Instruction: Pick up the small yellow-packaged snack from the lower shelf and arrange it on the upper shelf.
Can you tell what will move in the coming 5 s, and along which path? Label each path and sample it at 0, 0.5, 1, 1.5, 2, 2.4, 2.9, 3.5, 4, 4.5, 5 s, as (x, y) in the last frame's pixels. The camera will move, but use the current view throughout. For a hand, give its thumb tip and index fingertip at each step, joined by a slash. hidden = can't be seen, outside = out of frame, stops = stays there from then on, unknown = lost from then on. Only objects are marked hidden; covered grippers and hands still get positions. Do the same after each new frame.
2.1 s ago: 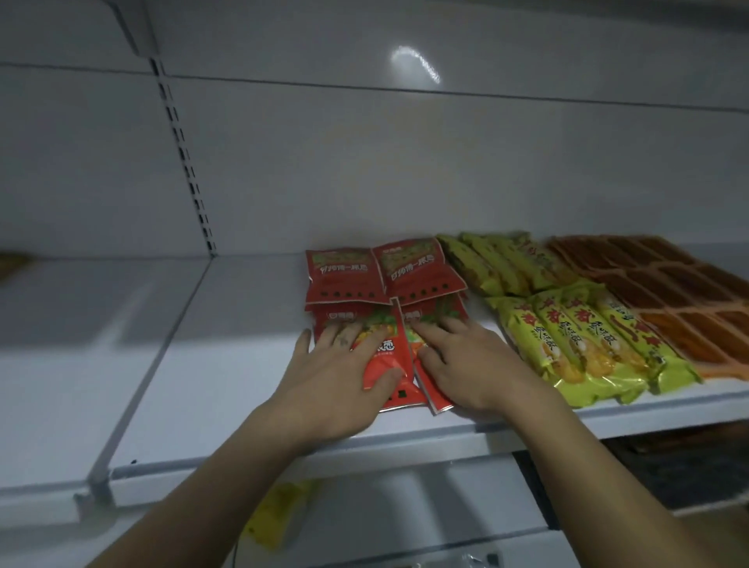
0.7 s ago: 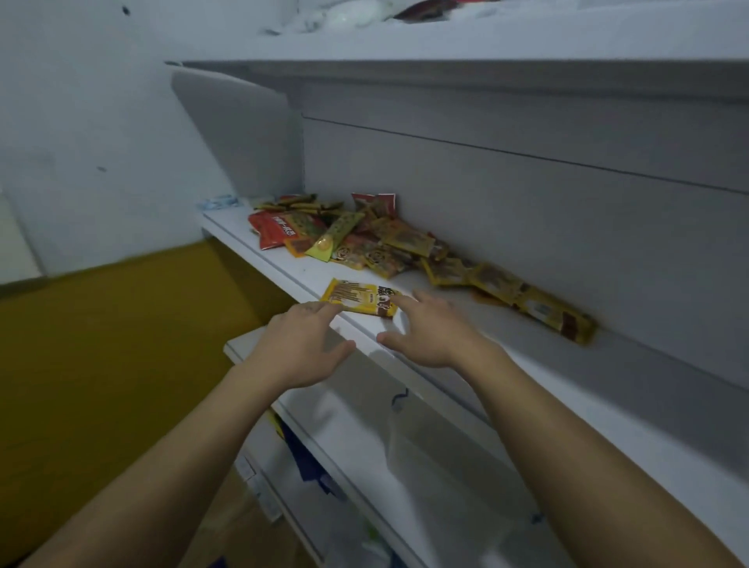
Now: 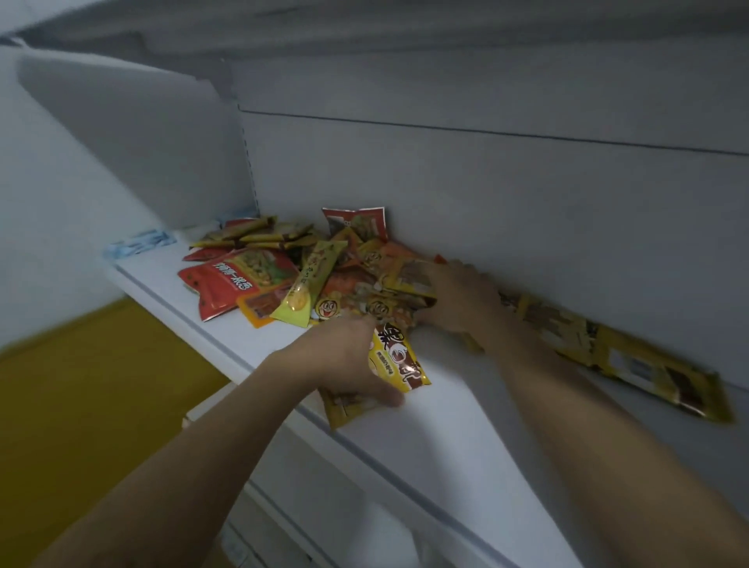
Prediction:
yellow wafer-stick snack packets: (380, 369) (389, 258) (398, 269) (445, 282) (487, 330) (489, 336) (490, 339) (493, 341) (496, 342) (458, 335) (477, 351)
yellow wafer-stick snack packets: (659, 374) (659, 374) (659, 374) (659, 374) (659, 374) (726, 396) (713, 397) (685, 379) (615, 285) (509, 330) (551, 336)
left hand: (405, 401)/(379, 339) (410, 236)/(409, 238) (408, 241)/(410, 243) (430, 238)/(477, 274) (501, 306)/(467, 290) (502, 315)/(478, 296) (501, 317)/(480, 300) (506, 319)/(481, 300) (512, 319)/(474, 296) (475, 299)/(490, 310) (514, 330)/(481, 306)
right hand: (411, 314)/(424, 269) (464, 260)/(454, 227) (445, 333)/(485, 296) (460, 310)/(442, 275) (530, 350)/(569, 317) (622, 340)/(599, 332) (539, 361)/(581, 333) (674, 373)/(734, 390) (621, 319)/(655, 323) (545, 383)/(522, 353) (547, 332)/(551, 327)

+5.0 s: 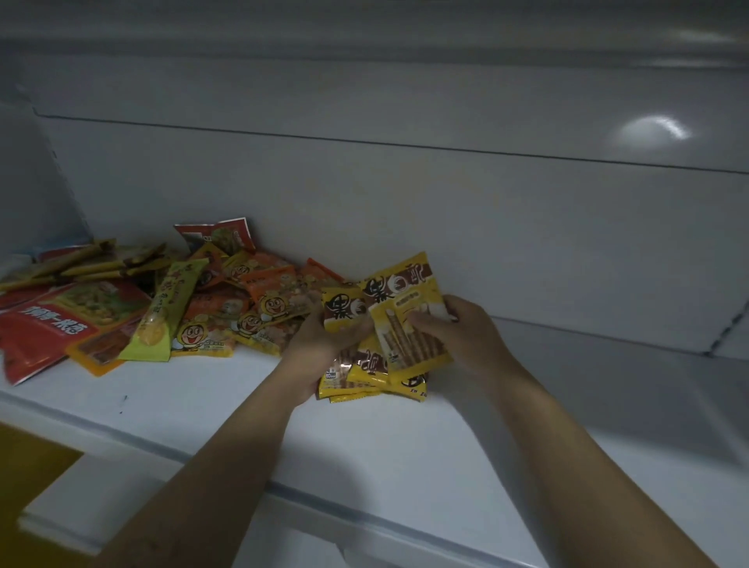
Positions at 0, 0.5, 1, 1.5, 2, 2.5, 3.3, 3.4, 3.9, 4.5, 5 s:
yellow wafer-stick snack packets: (351, 345) (363, 338) (363, 351) (362, 363) (362, 335) (256, 303) (303, 298) (327, 302) (497, 361) outside (745, 413)
yellow wafer-stick snack packets: (406, 319) (430, 301) (416, 309) (421, 335) (458, 305) (372, 292) (393, 271) (419, 273) (564, 385) outside outside
left hand: (377, 319)/(352, 303) (336, 294)/(328, 296) (377, 311)/(370, 308) (374, 306)/(380, 317) (373, 324)/(351, 296) (265, 288)/(223, 256) (283, 285)/(262, 259) (311, 289)/(297, 263) (529, 326)/(505, 319) outside outside
right hand: (405, 315)/(407, 310) (433, 303)/(429, 296) (407, 307)/(409, 301) (409, 341)/(408, 307) (441, 304)/(438, 294) (357, 285)/(363, 288) (370, 264)/(382, 249) (397, 261)/(408, 247) (544, 383)/(544, 356) outside outside

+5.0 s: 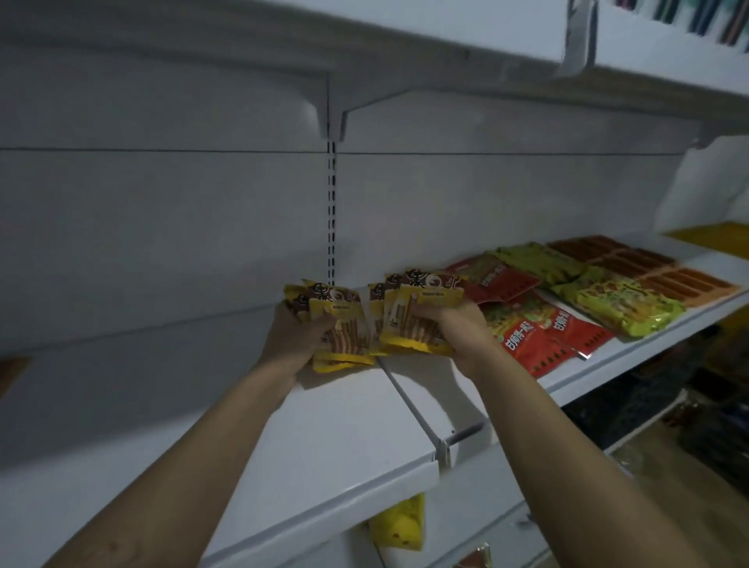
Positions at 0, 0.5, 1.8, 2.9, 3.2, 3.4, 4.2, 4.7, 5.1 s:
yellow wafer-stick snack packets: (336, 329) (334, 313) (339, 307) (382, 375) (381, 380) (381, 380) (381, 380) (397, 373) (391, 348)
yellow wafer-stick snack packets: (417, 313) (390, 292) (383, 285) (432, 335) (441, 346) (441, 346) (441, 346) (443, 339) (437, 330)
yellow wafer-stick snack packets: hidden hidden hidden (366, 310) (355, 306) (344, 307) (358, 301) stops
yellow wafer-stick snack packets: hidden hidden hidden (412, 294) (401, 291) (394, 288) (400, 291) stops
left hand: (335, 315)/(328, 306) (328, 290)/(291, 290) (379, 318)/(346, 293) (425, 386)/(392, 359) (360, 304)/(328, 284) (350, 312)/(340, 317) (378, 314)/(366, 314) (429, 384)/(406, 351) (401, 358)/(397, 332)
right hand: (410, 311)/(414, 301) (380, 293)/(390, 294) (372, 296)/(381, 267) (430, 346)/(425, 344) (391, 300)/(394, 297) (378, 296)/(393, 307) (391, 303)/(400, 297) (439, 343)/(431, 331) (432, 345)/(417, 330)

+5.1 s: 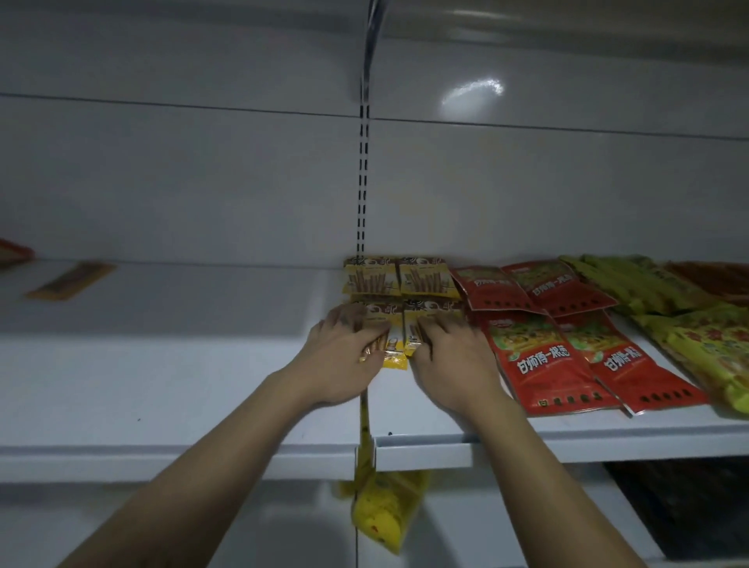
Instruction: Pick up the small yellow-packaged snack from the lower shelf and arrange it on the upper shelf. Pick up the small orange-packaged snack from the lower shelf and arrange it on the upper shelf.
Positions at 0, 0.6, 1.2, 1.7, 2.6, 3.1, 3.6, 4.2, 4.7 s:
yellow wafer-stick snack packets: (431, 327) (433, 330) (407, 330) stops
left hand: (381, 345)/(391, 319) (387, 342)/(382, 318) outside outside outside outside outside (10, 276)/outside outside
right hand: (421, 343)/(416, 323) (423, 334)/(420, 311) (22, 350)/(67, 280) outside outside outside outside outside/(18, 234) outside

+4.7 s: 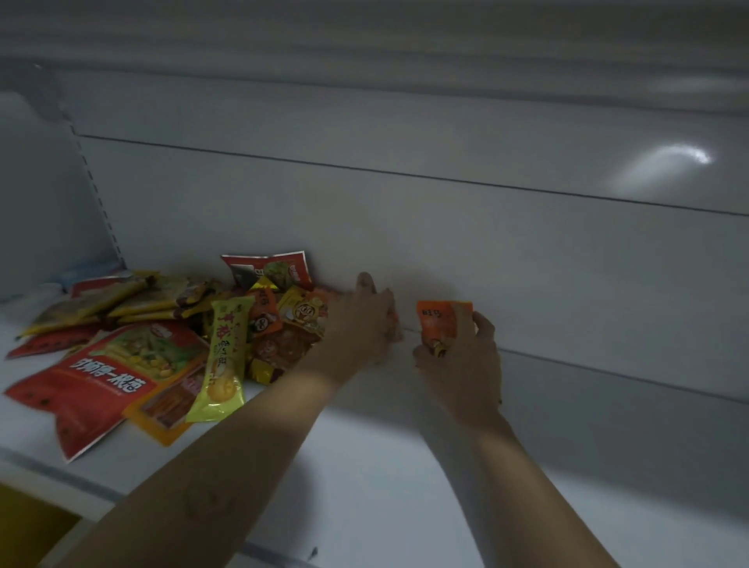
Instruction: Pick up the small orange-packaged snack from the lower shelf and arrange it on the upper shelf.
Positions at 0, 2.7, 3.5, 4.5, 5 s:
orange cartoon snack packet: (374, 319) (453, 319) (705, 373) (656, 383) (732, 427)
orange cartoon snack packet: (442, 324) (516, 320) outside outside outside
left hand: (381, 331)/(385, 303) (470, 341)/(449, 311) outside/(693, 364) (708, 393)/(679, 372) outside/(714, 469)
right hand: (418, 348)/(451, 305) (495, 352)/(523, 292) outside outside outside

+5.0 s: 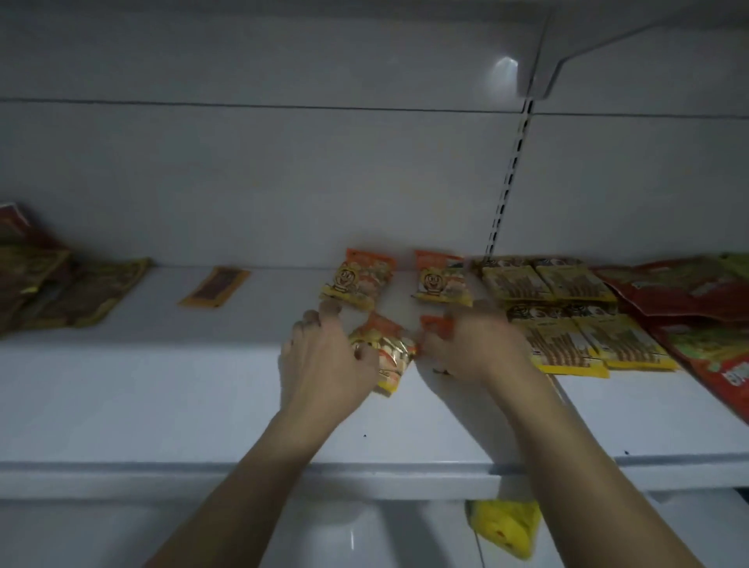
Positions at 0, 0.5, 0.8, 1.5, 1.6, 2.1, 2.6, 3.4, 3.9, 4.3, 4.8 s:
orange cartoon snack packet: (359, 279) (359, 279) (368, 271) (365, 282) (365, 284) (365, 284) (365, 284) (400, 273) stops
orange cartoon snack packet: (384, 351) (409, 356) (401, 346) (401, 346) (401, 346) (401, 346) (408, 323) (403, 322) (412, 315) stops
orange cartoon snack packet: (439, 340) (456, 340) (463, 339) (463, 339) (463, 339) (463, 339) (467, 310) (463, 316) (463, 309) (468, 313) (472, 317)
orange cartoon snack packet: hidden hidden hidden (388, 284) (387, 345) (409, 411) (411, 382) stops
orange cartoon snack packet: hidden hidden hidden (463, 255) (479, 313) (466, 391) (464, 369) (488, 381) stops
left hand: (359, 345)/(341, 312) (402, 362)/(409, 324) (384, 302)/(390, 267) (385, 295)/(387, 280) (402, 344)/(401, 326) (430, 393)/(417, 340) (434, 336)/(422, 302) (418, 283)/(414, 271) (419, 302)/(423, 282) (431, 321)/(434, 313) (413, 290)/(410, 289)
right hand: (420, 324)/(448, 306) (454, 352)/(438, 329) (443, 301)/(432, 271) (462, 276)/(447, 256) (479, 334)/(462, 311) (454, 389)/(451, 342) (451, 344)/(450, 316) (446, 282)/(451, 287) (447, 313)/(446, 322) (452, 323)/(449, 323) (444, 287)/(448, 290)

